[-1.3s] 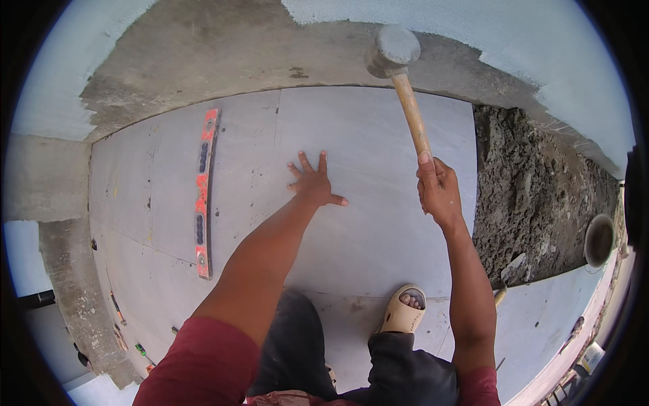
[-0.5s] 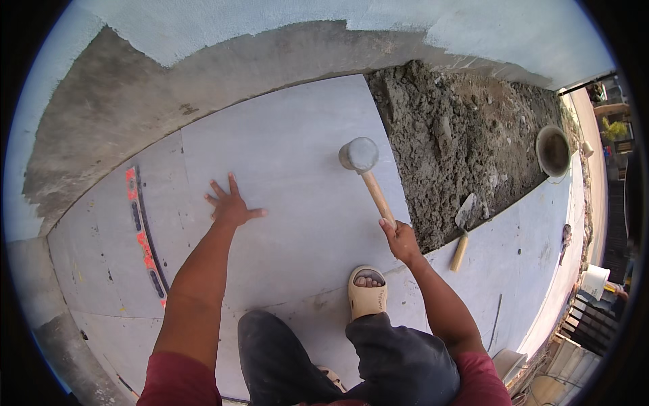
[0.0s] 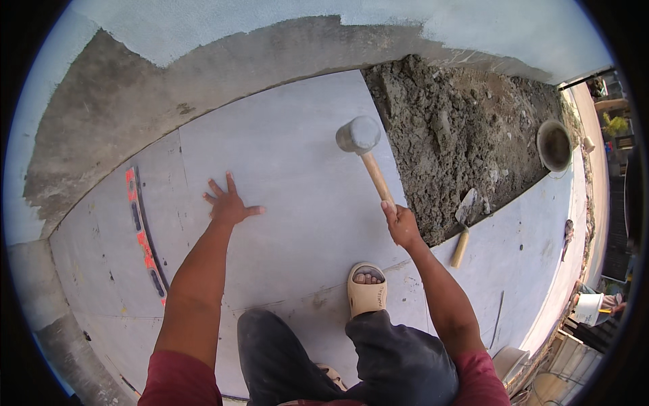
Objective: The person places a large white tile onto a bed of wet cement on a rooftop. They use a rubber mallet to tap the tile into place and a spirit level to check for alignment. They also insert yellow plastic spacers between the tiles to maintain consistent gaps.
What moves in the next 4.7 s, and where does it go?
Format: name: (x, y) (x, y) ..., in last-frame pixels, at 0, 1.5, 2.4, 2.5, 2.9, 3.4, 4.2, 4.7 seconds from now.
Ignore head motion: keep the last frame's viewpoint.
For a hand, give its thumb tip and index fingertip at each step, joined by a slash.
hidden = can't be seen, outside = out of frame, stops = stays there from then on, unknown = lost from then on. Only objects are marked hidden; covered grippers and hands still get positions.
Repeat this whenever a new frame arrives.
rubber mallet with wooden handle: (370, 164) (353, 114) (409, 168) (433, 153) (405, 251) (378, 225) (345, 219) (413, 198)
left hand: (258, 215)/(224, 174) (258, 211)/(223, 175) (257, 213)/(218, 178) (268, 228)/(226, 192) (313, 273)/(270, 234) (315, 269)/(269, 230) unknown
right hand: (384, 199)/(390, 216) (367, 158)/(369, 185) (422, 219)/(428, 231) (429, 211)/(429, 226) (417, 288)/(418, 301) (392, 260)/(397, 271) (355, 275)/(359, 270) (404, 252)/(394, 250)

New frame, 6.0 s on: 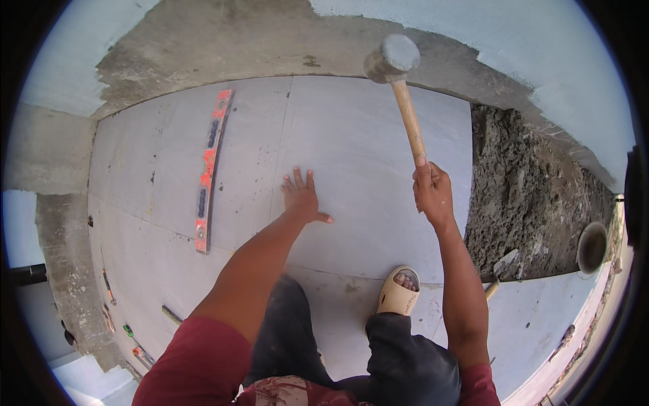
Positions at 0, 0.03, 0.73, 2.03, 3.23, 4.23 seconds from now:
rubber mallet with wooden handle: (403, 93) (413, 89) (541, 205) (403, 83) (371, 100) (418, 96)
left hand: (332, 222)/(308, 171) (329, 222)/(305, 172) (341, 192)/(340, 137) (348, 200)/(343, 144) unknown
right hand: (422, 164)/(422, 189) (429, 163)/(426, 191) (500, 254)/(480, 258) (418, 141)/(418, 167) (392, 144)/(398, 169) (419, 160)/(423, 180)

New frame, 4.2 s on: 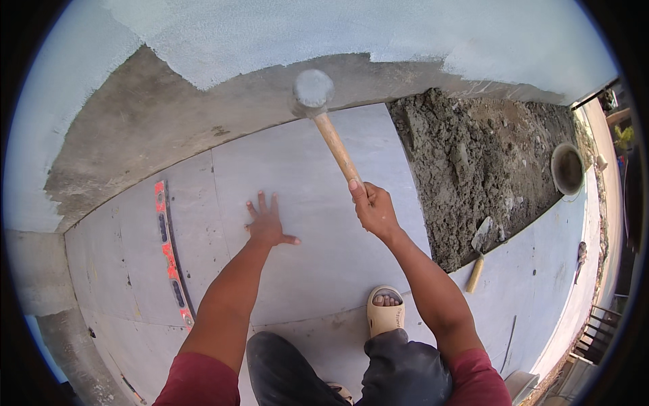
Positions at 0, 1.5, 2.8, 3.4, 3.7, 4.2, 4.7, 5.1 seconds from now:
rubber mallet with wooden handle: (327, 127) (436, 201) (303, 207) (341, 187) (463, 222) (434, 220) (380, 224) (375, 239)
left hand: (297, 245)/(273, 195) (297, 273)/(264, 234) (303, 298)/(259, 299) (301, 297)/(261, 299) unknown
right hand: (348, 189)/(361, 205) (445, 266)/(438, 280) (333, 239)/(344, 245) (365, 221)/(374, 238) (435, 255)/(422, 261) (427, 255)/(426, 267) (414, 248)/(424, 253) (408, 247)/(420, 241)

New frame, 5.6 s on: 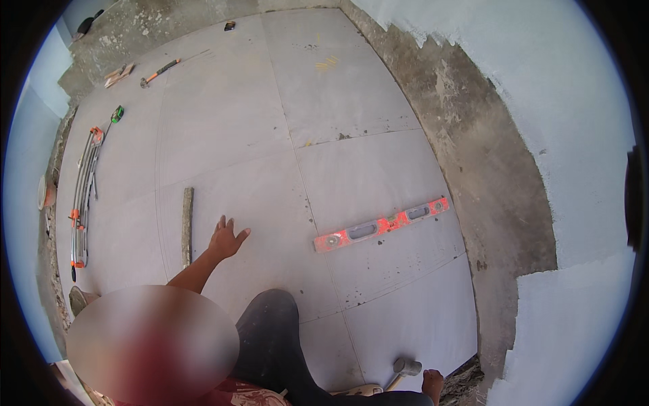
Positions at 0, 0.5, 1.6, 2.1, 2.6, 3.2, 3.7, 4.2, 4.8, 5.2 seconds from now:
bunch of yellow tile spacers: (326, 64) (326, 64) (326, 64) (326, 64) (324, 44) (302, 33) (254, 33) (234, 46) (351, 52) (321, 67)
left hand: (248, 233)/(229, 220) (257, 118)/(232, 123) (257, 138)/(230, 138) (236, 77)/(217, 89) (237, 80)/(218, 90) (241, 82)/(221, 89) (247, 80)/(225, 88) (245, 81)/(223, 92) (240, 76)/(219, 86) unknown
right hand: (423, 372)/(427, 377) (389, 203)/(396, 192) (329, 130)/(351, 128) (339, 122)/(354, 122) (324, 47)/(331, 49) (304, 36)/(310, 36) (251, 36)/(255, 36) (236, 46)/(237, 45) (350, 58)/(351, 61) (325, 76)/(329, 68)

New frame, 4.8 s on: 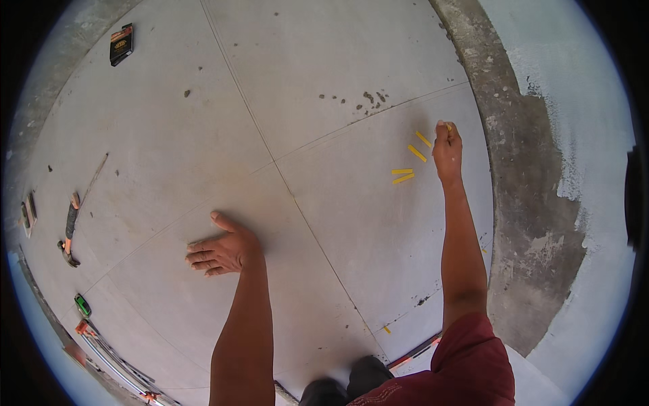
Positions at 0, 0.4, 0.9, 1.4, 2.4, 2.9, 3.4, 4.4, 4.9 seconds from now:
bunch of yellow tile spacers: (447, 128) (392, 177) (389, 177) (388, 227) (287, 337) (374, 380) (425, 402) (420, 376) (418, 377)
right hand: (436, 129)/(435, 133) (394, 187)/(400, 162) (402, 187)/(400, 177) (385, 240)/(390, 227) (289, 337)/(287, 332) (379, 378)/(377, 376) (422, 402)/(422, 402) (419, 379)/(418, 377) (420, 380)/(419, 378)

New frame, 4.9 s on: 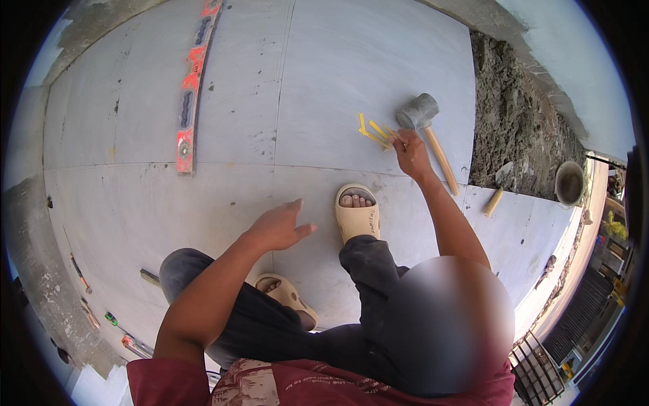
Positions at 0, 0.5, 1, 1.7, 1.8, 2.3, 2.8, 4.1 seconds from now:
right hand: (391, 137)/(393, 136) (315, 171)/(322, 172) (311, 171)/(312, 171) (376, 153)/(381, 143) (376, 153)/(379, 147) (379, 155)/(382, 147) (447, 180)/(448, 181) (413, 166)/(416, 156)

